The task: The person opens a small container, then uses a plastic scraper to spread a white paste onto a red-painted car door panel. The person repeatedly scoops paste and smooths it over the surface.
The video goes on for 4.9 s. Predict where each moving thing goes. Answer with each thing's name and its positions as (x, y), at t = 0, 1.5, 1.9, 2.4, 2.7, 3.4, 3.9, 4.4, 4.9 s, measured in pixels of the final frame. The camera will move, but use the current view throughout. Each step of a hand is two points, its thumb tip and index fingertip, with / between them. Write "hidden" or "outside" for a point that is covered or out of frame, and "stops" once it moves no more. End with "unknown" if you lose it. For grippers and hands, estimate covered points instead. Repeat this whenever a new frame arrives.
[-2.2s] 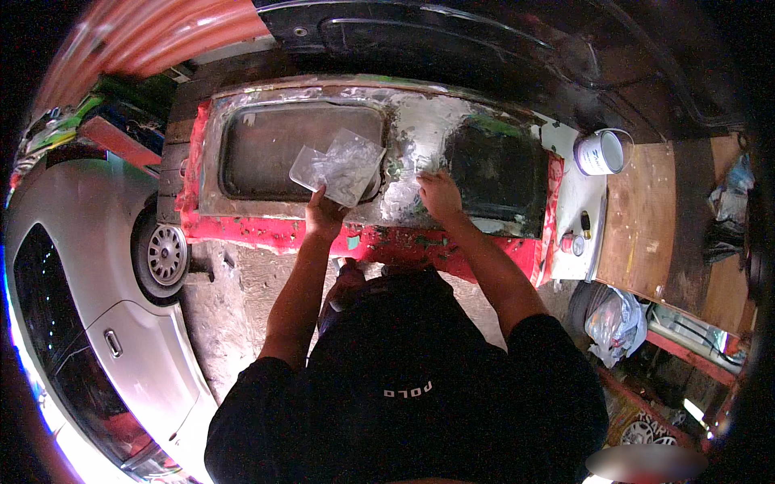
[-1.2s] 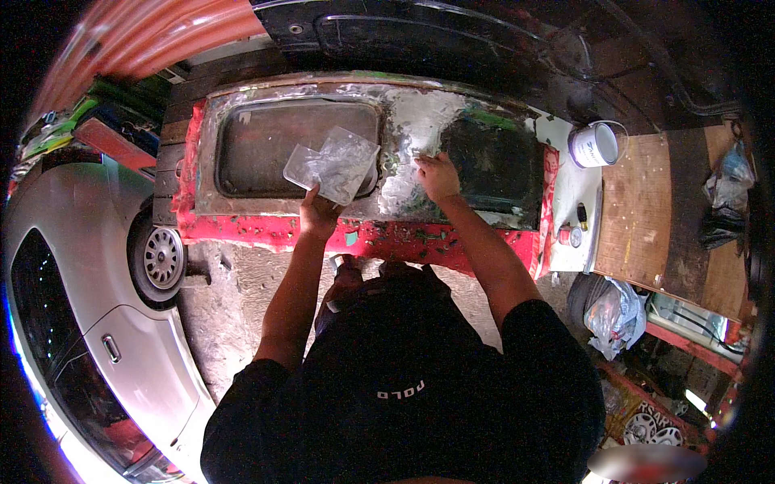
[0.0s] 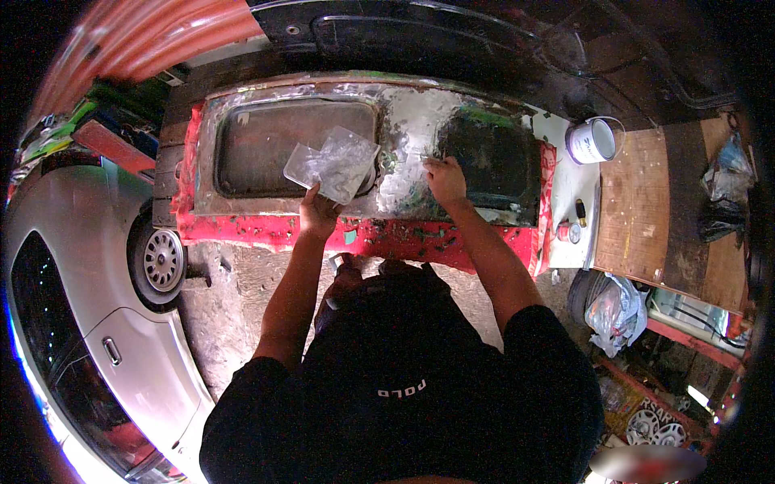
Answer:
clear plastic mixing palette: (333, 165) (336, 171) (336, 167) (336, 169) (338, 166) (333, 170) (336, 169) (337, 175) (339, 182)
small white plastic scraper: (423, 161) (445, 161) (440, 139) (429, 157) (429, 173) (420, 155) (439, 162) (425, 157) (434, 155)
left hand: (316, 182)/(329, 174) (320, 190)/(332, 181) (318, 186)/(331, 179) (318, 188)/(331, 180) (320, 185)/(334, 177) (315, 190)/(328, 182) (321, 188)/(334, 180) (322, 195)/(333, 187) (323, 204)/(335, 193)
right hand: (430, 173)/(426, 165) (449, 166)/(450, 167) (441, 149)/(440, 139) (433, 171)/(432, 162) (436, 180)/(433, 171) (428, 167)/(425, 158) (440, 171)/(438, 163) (426, 169)/(425, 163) (437, 159)/(437, 157)

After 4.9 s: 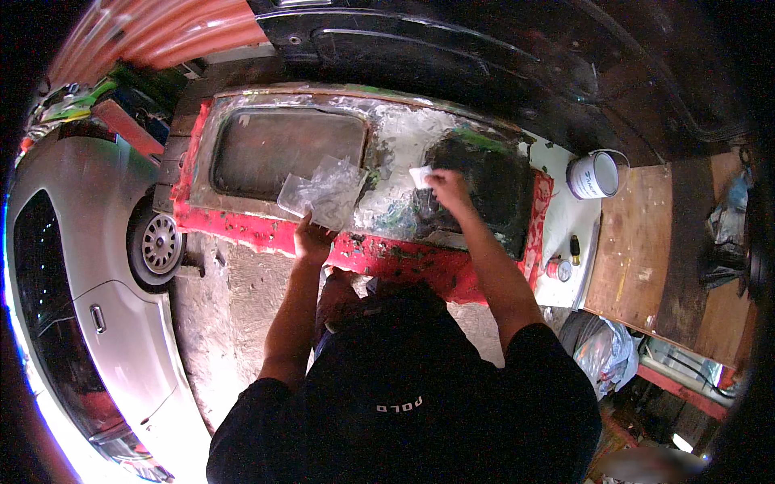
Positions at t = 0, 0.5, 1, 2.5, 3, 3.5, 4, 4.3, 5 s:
small white plastic scraper: (421, 177) (418, 173) (434, 171) (422, 153) (415, 178) (419, 151) (410, 193) (423, 164) (401, 195)
left hand: (306, 213)/(320, 204) (304, 211)/(316, 204) (306, 202)/(321, 195) (303, 197)/(317, 190) stops
right hand: (424, 180)/(425, 179) (417, 170)/(425, 174) (435, 172)/(438, 172) (428, 164)/(425, 154) (415, 192)/(412, 183) (420, 159)/(420, 150) (413, 206)/(411, 196) (424, 173)/(422, 163) (409, 201)/(405, 192)

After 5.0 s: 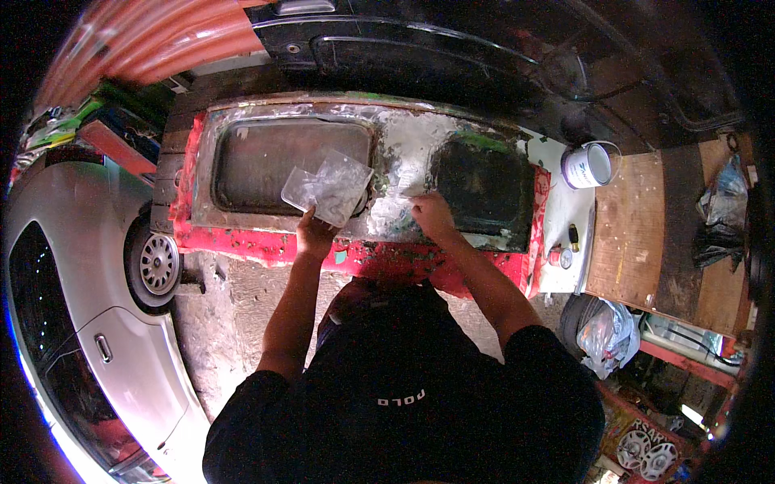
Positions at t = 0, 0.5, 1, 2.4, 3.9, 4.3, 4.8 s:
clear plastic mixing palette: (329, 188) (330, 185) (336, 189) (324, 207) (336, 183) (332, 190) (342, 182)
small white plastic scraper: (409, 198) (415, 172) (430, 195) (408, 192) (420, 171) (406, 194) (432, 192)
left hand: (311, 206)/(324, 198) (310, 205)/(324, 198) (316, 206)/(331, 199) (309, 226)/(322, 217) (314, 200)/(331, 192) (312, 205)/(327, 199) (322, 196)/(338, 189)
right hand: (417, 205)/(413, 196) (419, 184)/(417, 175) (430, 203)/(429, 193) (413, 203)/(407, 194) (423, 180)/(421, 172) (412, 205)/(409, 198) (434, 199)/(437, 191)

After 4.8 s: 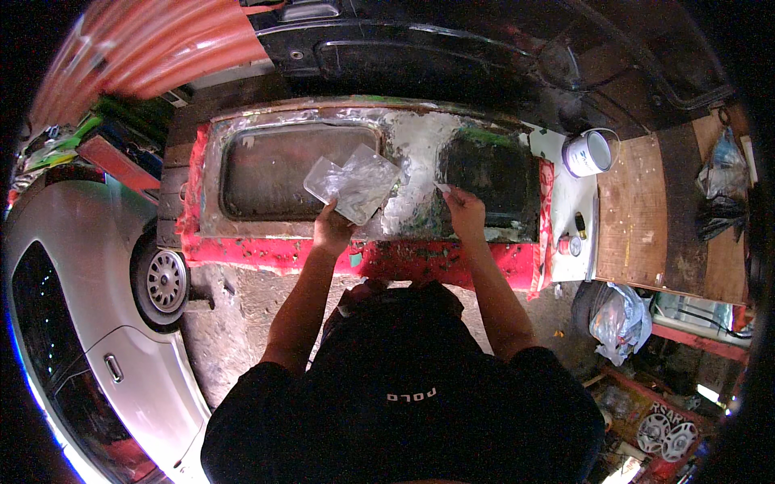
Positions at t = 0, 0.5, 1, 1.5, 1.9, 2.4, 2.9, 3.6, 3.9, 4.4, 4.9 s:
clear plastic mixing palette: (354, 184) (376, 177) (375, 174) (382, 175) (382, 170) (356, 164) (346, 170) (338, 175) (340, 176) (334, 178) (333, 182)
small white plastic scraper: (443, 189) (433, 183) (430, 195) (428, 199) (426, 198) (462, 173) (429, 169) (411, 169) (414, 180) (409, 150) (406, 161)
left hand: (335, 199)/(349, 191) (352, 188)/(364, 177) (360, 185)/(370, 174) (369, 186)/(376, 176) (376, 185)/(380, 172) (341, 183)/(349, 170) (328, 188)/(334, 176) (321, 192)/(327, 180) (325, 193)/(331, 180) (320, 194)/(327, 184) (320, 198)/(325, 188)
right hand: (446, 195)/(448, 187) (442, 191)/(443, 181) (440, 198)/(444, 185) (438, 200)/(439, 187) (432, 201)/(432, 191) (469, 177)/(466, 178) (434, 170)/(436, 169) (418, 179)/(415, 170) (422, 188)/(418, 180) (419, 161)/(414, 150) (417, 166)/(413, 158)

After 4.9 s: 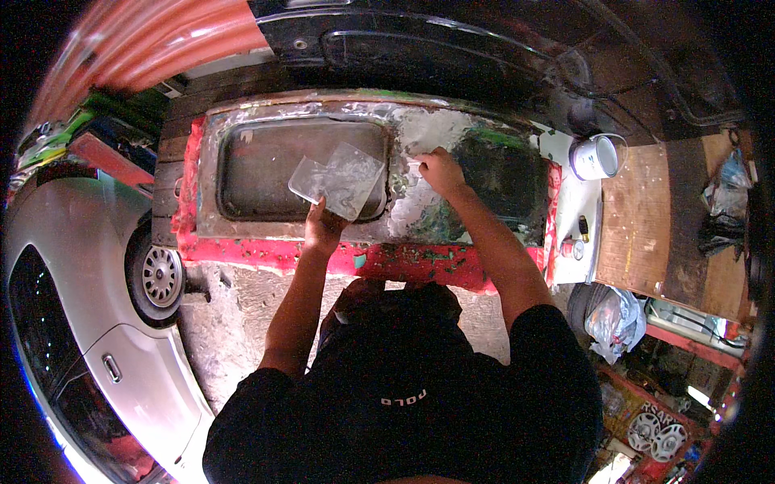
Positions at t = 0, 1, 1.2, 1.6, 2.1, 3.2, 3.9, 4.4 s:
small white plastic scraper: (414, 160) (425, 153) (427, 149) (417, 155) (419, 183) (413, 170) (420, 138) (407, 153)
left hand: (324, 197)/(329, 186) (321, 199)/(328, 188) (324, 201)/(331, 191) (322, 202)/(330, 192) (325, 204)/(334, 195) (319, 214)/(326, 203) (321, 204)/(328, 194) (317, 207)/(325, 199)
right hand: (425, 165)/(421, 156) (433, 155)/(434, 148) (435, 153)/(436, 145) (423, 165)/(419, 157) (426, 193)/(422, 187) (419, 179)/(414, 171) (427, 145)/(425, 136) (415, 160)/(410, 150)

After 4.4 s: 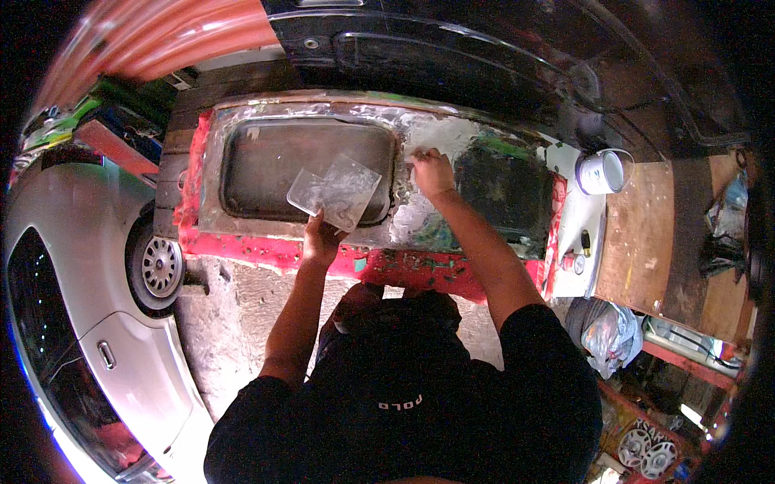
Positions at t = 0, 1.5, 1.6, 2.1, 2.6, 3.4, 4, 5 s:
small white plastic scraper: (412, 159) (415, 158) (414, 164) (412, 168) (419, 175) (413, 164) (429, 166) (423, 155)
right hand: (419, 166)/(414, 156) (421, 165)/(415, 158) (420, 171)/(414, 164) (419, 177)/(414, 167) (428, 180)/(424, 170) (420, 168)/(413, 158) (437, 173)/(431, 162) (430, 168)/(424, 157)

